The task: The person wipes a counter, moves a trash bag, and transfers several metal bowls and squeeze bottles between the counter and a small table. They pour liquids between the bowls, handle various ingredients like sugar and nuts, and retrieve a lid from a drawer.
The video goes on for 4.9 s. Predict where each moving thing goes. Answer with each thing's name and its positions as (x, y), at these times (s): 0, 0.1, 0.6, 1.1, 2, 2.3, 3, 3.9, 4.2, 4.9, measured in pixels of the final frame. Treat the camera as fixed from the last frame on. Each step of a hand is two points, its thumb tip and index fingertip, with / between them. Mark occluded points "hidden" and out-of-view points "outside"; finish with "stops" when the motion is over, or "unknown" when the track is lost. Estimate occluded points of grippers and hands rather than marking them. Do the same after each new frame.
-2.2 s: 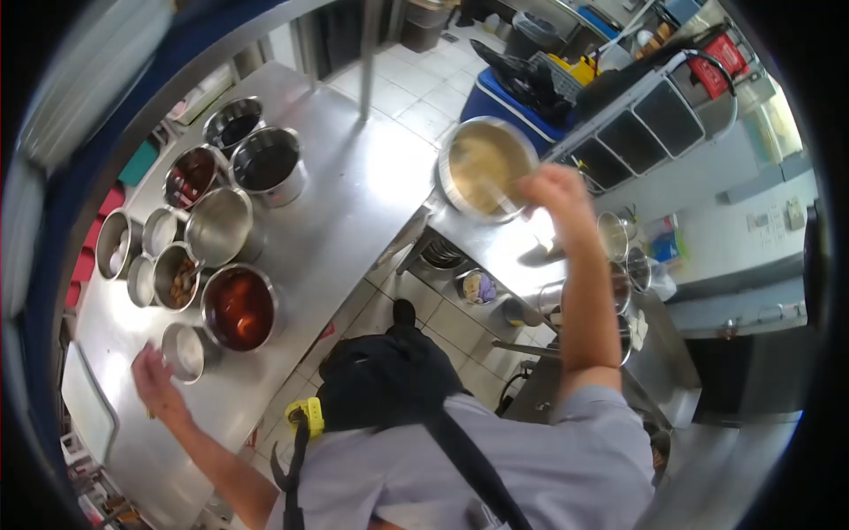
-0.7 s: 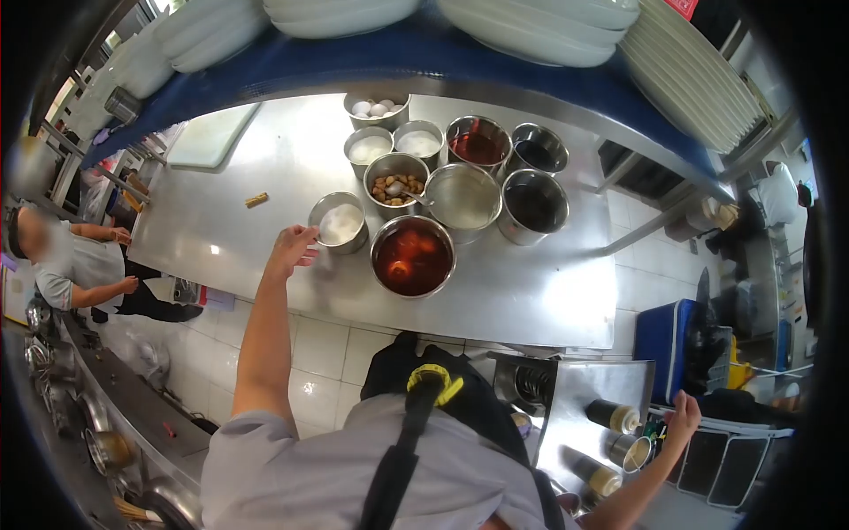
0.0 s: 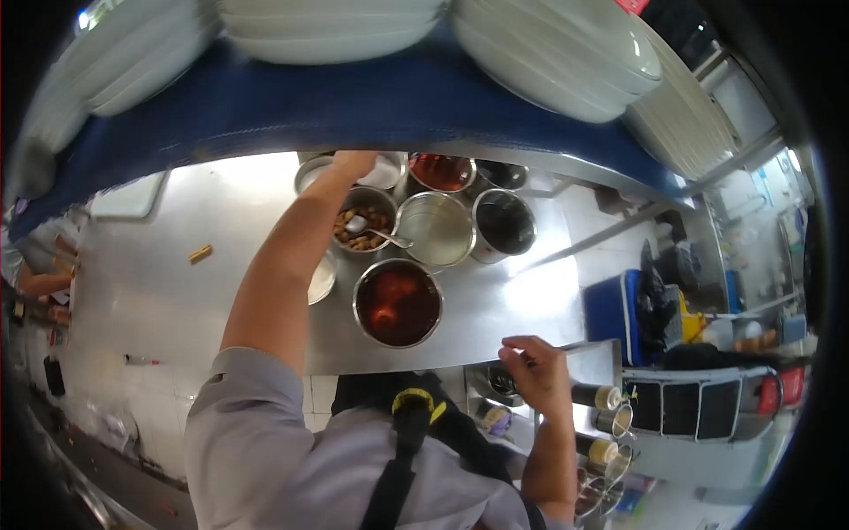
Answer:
small steel pot of white powder: (381, 170) (381, 172) (369, 156) (495, 255) (635, 382) (618, 391) hidden (619, 393) stops
small steel pot of off-white granules: (312, 175) (312, 175) (312, 175) (312, 175) (312, 175) (312, 175) (311, 190) (571, 427) (589, 438) (585, 368)
left hand: (369, 147)/(375, 135) (371, 145)/(376, 135) (352, 131)/(352, 126) (491, 227)/(504, 220) (433, 177)/(422, 155) (225, 207)/(223, 192) (289, 192)/(287, 202) (576, 408)/(564, 408) (603, 421)/(596, 422) (590, 362)/(581, 362)
right hand: (507, 352)/(510, 344) (520, 368)/(523, 360) (553, 395)/(548, 394) (550, 355)/(535, 367) (633, 392)/(630, 393) (598, 400)/(597, 402) (650, 373)/(637, 378) (605, 437)/(598, 438) (623, 439)/(617, 439) (611, 420)/(628, 402)

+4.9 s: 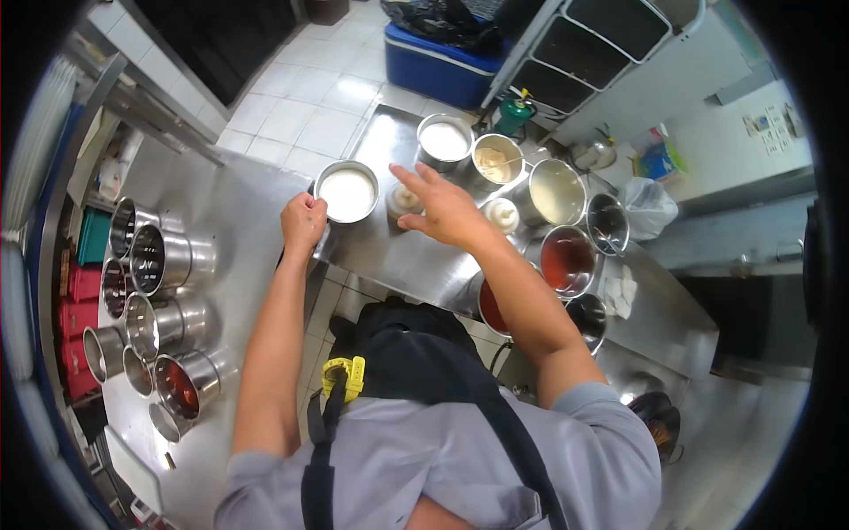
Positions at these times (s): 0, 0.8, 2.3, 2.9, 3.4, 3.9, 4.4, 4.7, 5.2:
small steel pot of off-white granules: (346, 193) (407, 169) (404, 176) (409, 174) (409, 174) (410, 174) (418, 183) stops
small steel pot of sugar: (167, 420) (167, 420) (169, 435) (243, 332) (449, 218) (466, 207) stops
left hand: (320, 199)/(314, 211) (380, 176)/(373, 185) (177, 453)/(176, 453) (213, 344)/(216, 354) (422, 226)/(420, 239) (409, 194)/(383, 187) (383, 256)/(375, 239) (303, 324)/(298, 311) (244, 372)/(242, 364)
right hand: (405, 219)/(399, 174) (469, 231)/(472, 192) (400, 218)/(412, 212) (404, 201)/(415, 203) (445, 282)/(445, 278) (432, 298)/(434, 290) (425, 258)/(432, 246) (426, 212)/(432, 205) (387, 164)/(408, 153)

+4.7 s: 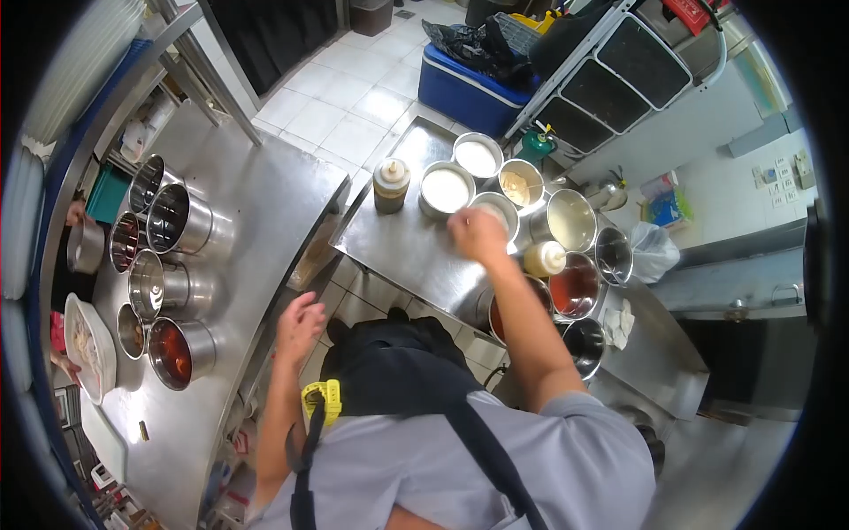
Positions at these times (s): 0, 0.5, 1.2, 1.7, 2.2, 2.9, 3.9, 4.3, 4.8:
steel pot of nuts with spoon: (131, 331) (131, 331) (131, 331) (105, 383) (348, 272) (467, 278) (461, 278) (461, 278) hidden
left hand: (318, 308)/(314, 296) (247, 348)/(245, 340) (130, 356)/(137, 358) (102, 411)/(104, 409) (308, 280)/(302, 289) (392, 284)/(387, 282) (279, 313)/(276, 304) (175, 379)/(176, 374) (165, 412)/(174, 407)
right hand: (455, 218)/(460, 214) (422, 170)/(443, 164) (214, 257)/(214, 249) (247, 299)/(255, 292) (495, 281)/(498, 273) (499, 265)/(500, 261) (425, 171)/(443, 152) (424, 104)/(430, 87) (182, 242)/(179, 229)

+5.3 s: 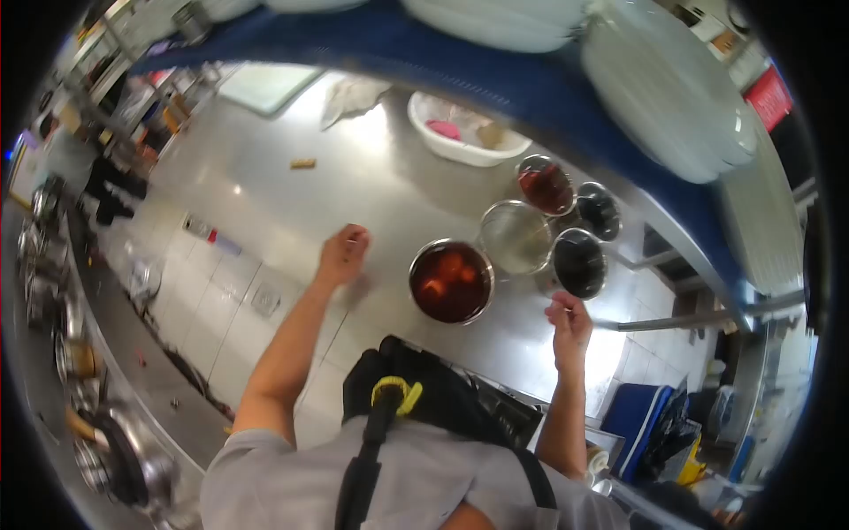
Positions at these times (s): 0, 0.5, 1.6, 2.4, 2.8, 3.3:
large steel pot of red sauce: (450, 281) (450, 281) (449, 280) (446, 281) (418, 295) (279, 330)
large steel pot of clear liquid: (515, 238) (515, 238) (515, 238) (515, 238) (512, 239) (469, 229)
small gold lighter: (302, 163) (316, 178) (400, 289) (398, 294) (368, 315) (243, 364)
left hand: (364, 234)/(362, 236) (314, 180)/(311, 176) (421, 289)/(417, 295) (419, 294)/(417, 295) (388, 313)/(387, 316) (256, 356)/(253, 364)
right hand: (555, 305)/(556, 297) (558, 335)/(559, 331) (545, 279)/(537, 281) (543, 282)/(538, 288) (528, 263)/(526, 267) (486, 259)/(489, 262)

